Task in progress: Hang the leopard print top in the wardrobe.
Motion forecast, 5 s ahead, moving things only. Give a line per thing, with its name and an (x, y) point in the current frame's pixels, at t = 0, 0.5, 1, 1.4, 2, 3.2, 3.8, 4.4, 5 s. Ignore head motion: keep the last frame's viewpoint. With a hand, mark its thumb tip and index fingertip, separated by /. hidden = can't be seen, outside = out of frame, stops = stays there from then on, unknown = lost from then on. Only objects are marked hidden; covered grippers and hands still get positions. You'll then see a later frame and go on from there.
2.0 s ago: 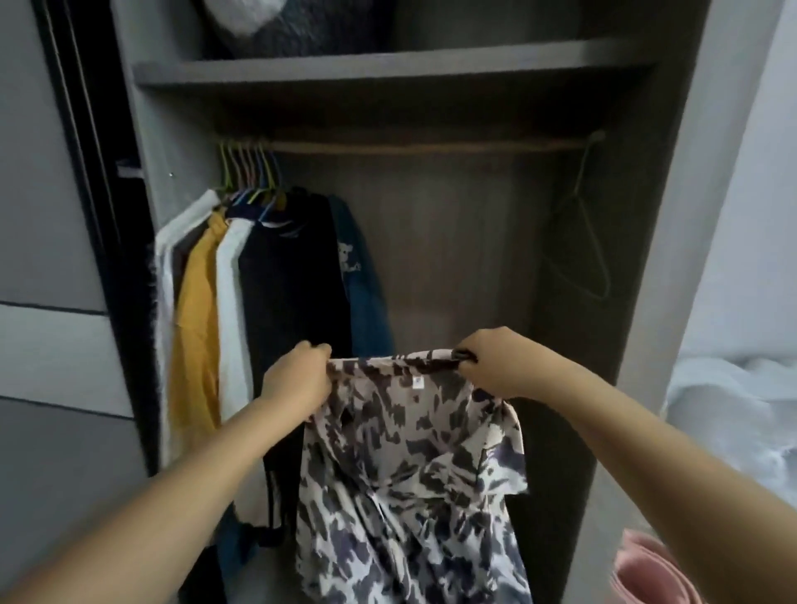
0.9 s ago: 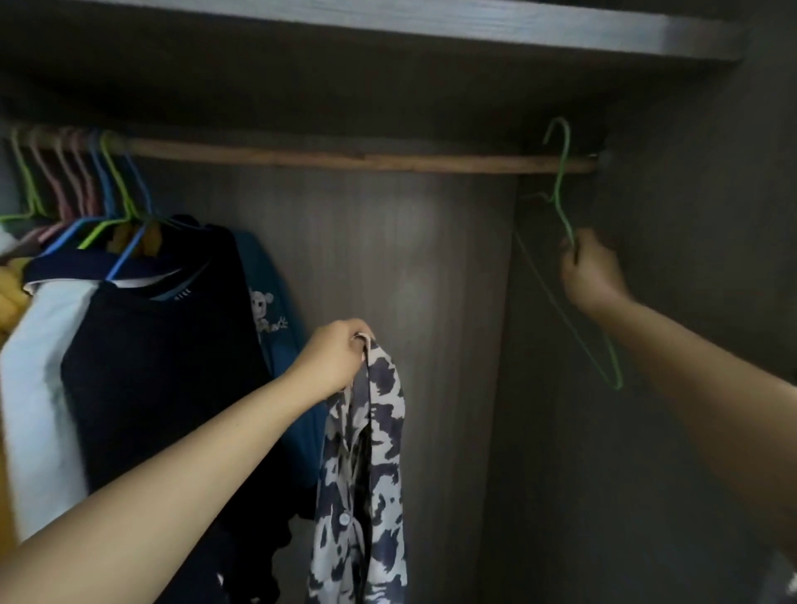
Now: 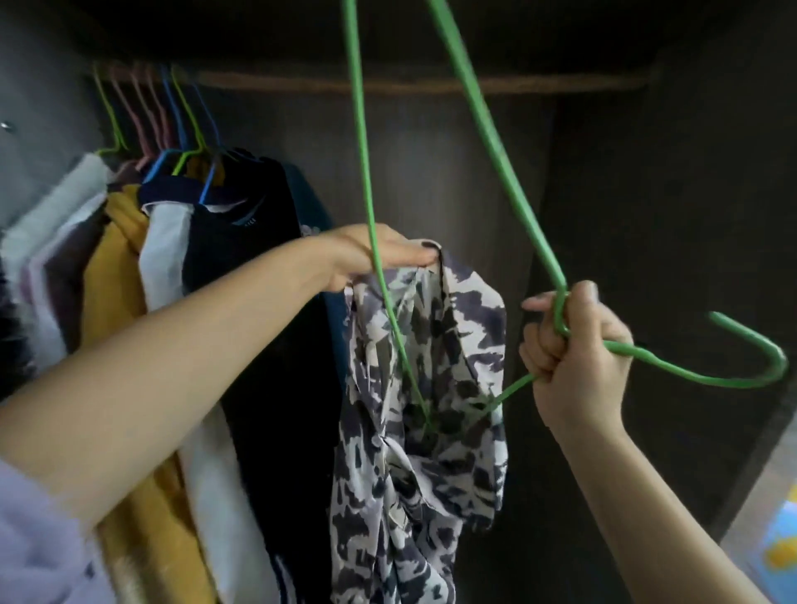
leopard print top: (417, 430) (451, 490) (549, 511) (596, 543) (481, 537) (480, 464) (433, 462) (446, 460) (493, 462)
green wire hanger: (511, 286) (505, 369) (631, 427) (654, 395) (500, 408) (448, 304) (391, 311) (432, 317) (493, 311)
left hand: (436, 255)/(422, 267) (376, 310)/(380, 313) (428, 333)/(426, 341) (541, 367)/(540, 361) (438, 372)/(448, 366) (390, 299)/(398, 303) (342, 299)/(343, 302) (370, 293)/(380, 302) (338, 296)/(330, 333)
right hand: (579, 274)/(525, 307) (530, 326)/(512, 363) (583, 412)/(601, 461) (566, 361)/(576, 402) (630, 472)/(636, 496) (536, 283)/(533, 296) (538, 378)/(536, 393) (528, 307)/(527, 306) (496, 283)/(522, 310)

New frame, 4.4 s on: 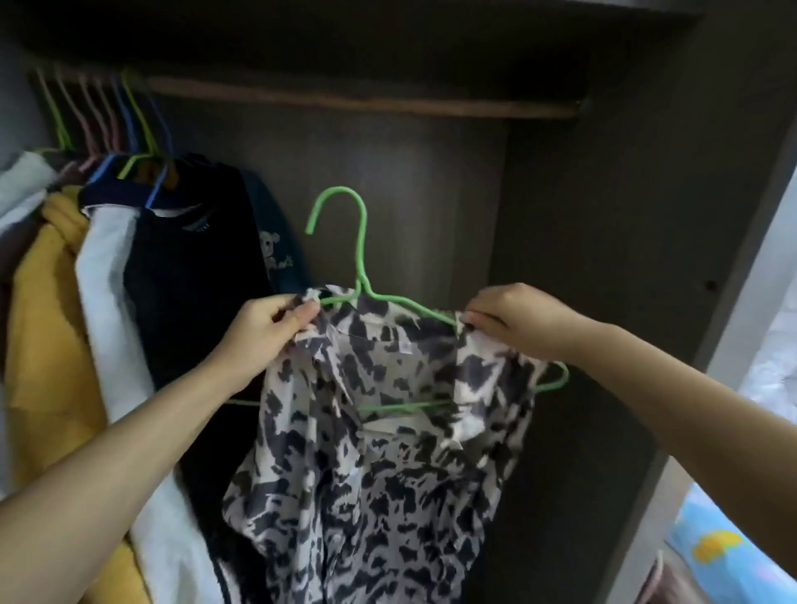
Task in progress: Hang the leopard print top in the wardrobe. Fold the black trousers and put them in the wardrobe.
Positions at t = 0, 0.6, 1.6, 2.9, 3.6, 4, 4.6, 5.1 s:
leopard print top: (380, 461) (421, 461) (262, 308) (239, 353) (239, 353) hidden hidden hidden
green wire hanger: (367, 324) (426, 319) (270, 201) (152, 209) hidden hidden hidden hidden
left hand: (314, 300)/(324, 309) (284, 303)/(274, 338) (276, 181)/(270, 166) (293, 266)/(299, 234) (691, 540)/(702, 497) outside unknown
right hand: (463, 316)/(465, 315) (430, 293)/(451, 318) (233, 132)/(225, 149) (354, 270)/(358, 254) (756, 576)/(740, 523) outside unknown

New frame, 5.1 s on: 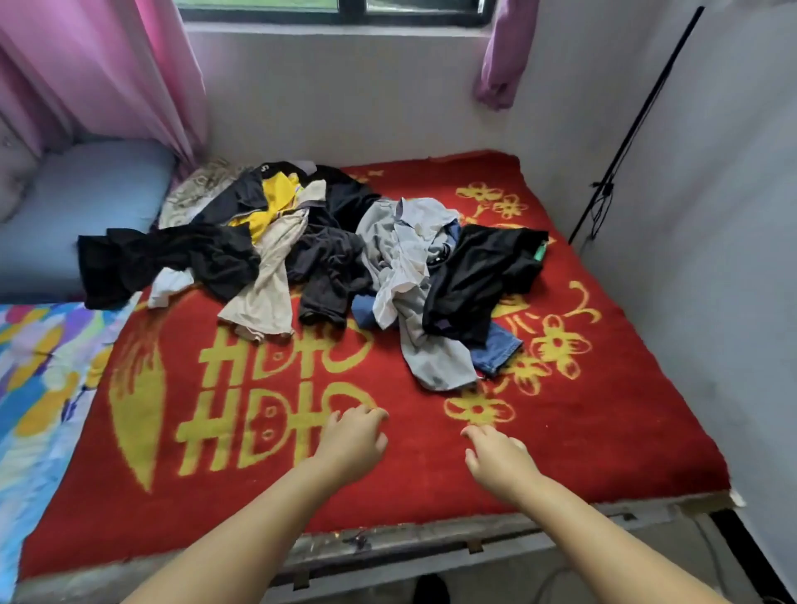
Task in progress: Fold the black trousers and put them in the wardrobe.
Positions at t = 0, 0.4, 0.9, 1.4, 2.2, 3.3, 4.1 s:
black garment with green print: (479, 276) (479, 276) (479, 276) (477, 277) (406, 301) (385, 256) (345, 279)
left hand: (382, 427)/(387, 409) (389, 399)/(395, 392) (428, 354)/(429, 336) (420, 314)/(426, 318) (372, 236)/(372, 251) (244, 173)/(265, 181) (266, 105)/(256, 105)
right hand: (465, 445)/(460, 428) (440, 399)/(438, 392) (455, 351)/(453, 334) (454, 346)/(451, 331) (406, 276)/(388, 263) (471, 55)/(457, 88) outside

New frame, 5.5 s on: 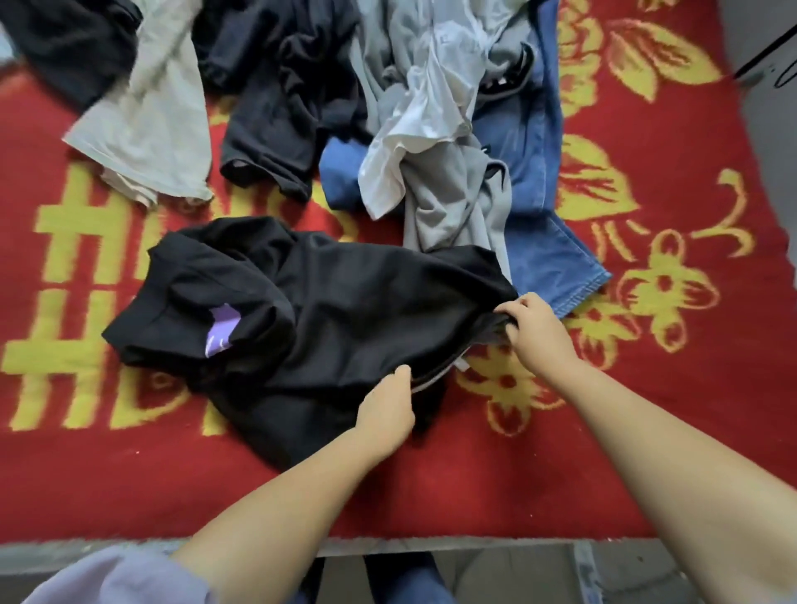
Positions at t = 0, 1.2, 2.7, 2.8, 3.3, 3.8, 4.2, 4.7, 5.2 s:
black garment with green print: (324, 330) hidden hidden outside outside outside (93, 341) (143, 329) (93, 329)

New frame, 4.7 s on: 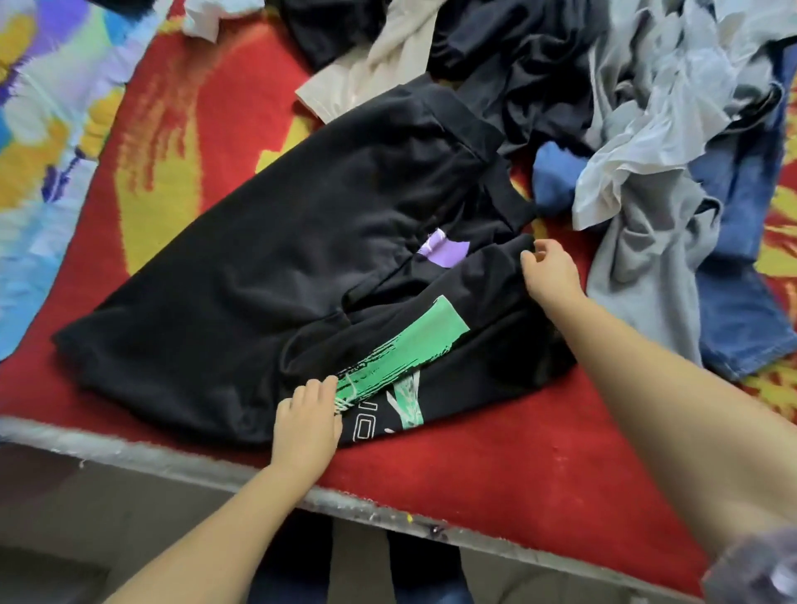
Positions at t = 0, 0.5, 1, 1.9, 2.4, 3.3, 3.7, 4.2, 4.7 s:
black garment with green print: (336, 286) (335, 280) (323, 289) (310, 298) (319, 290) (329, 316) (335, 338) (311, 281) (313, 277)
left hand: (337, 419)/(329, 380) (321, 415)/(329, 405) (305, 454)/(315, 431) (369, 318)/(358, 286) (350, 354)/(351, 340) (332, 532)/(345, 458) (317, 504)/(313, 421) (260, 401)/(253, 416) (220, 390)/(202, 424)
right hand: (524, 254)/(533, 248) (598, 207)/(599, 225) (550, 335)/(549, 337) (484, 156)/(495, 124) (524, 195)/(533, 207) (498, 403)/(509, 373) (573, 456)/(560, 448) (458, 178)/(455, 171) (338, 381)/(308, 320)

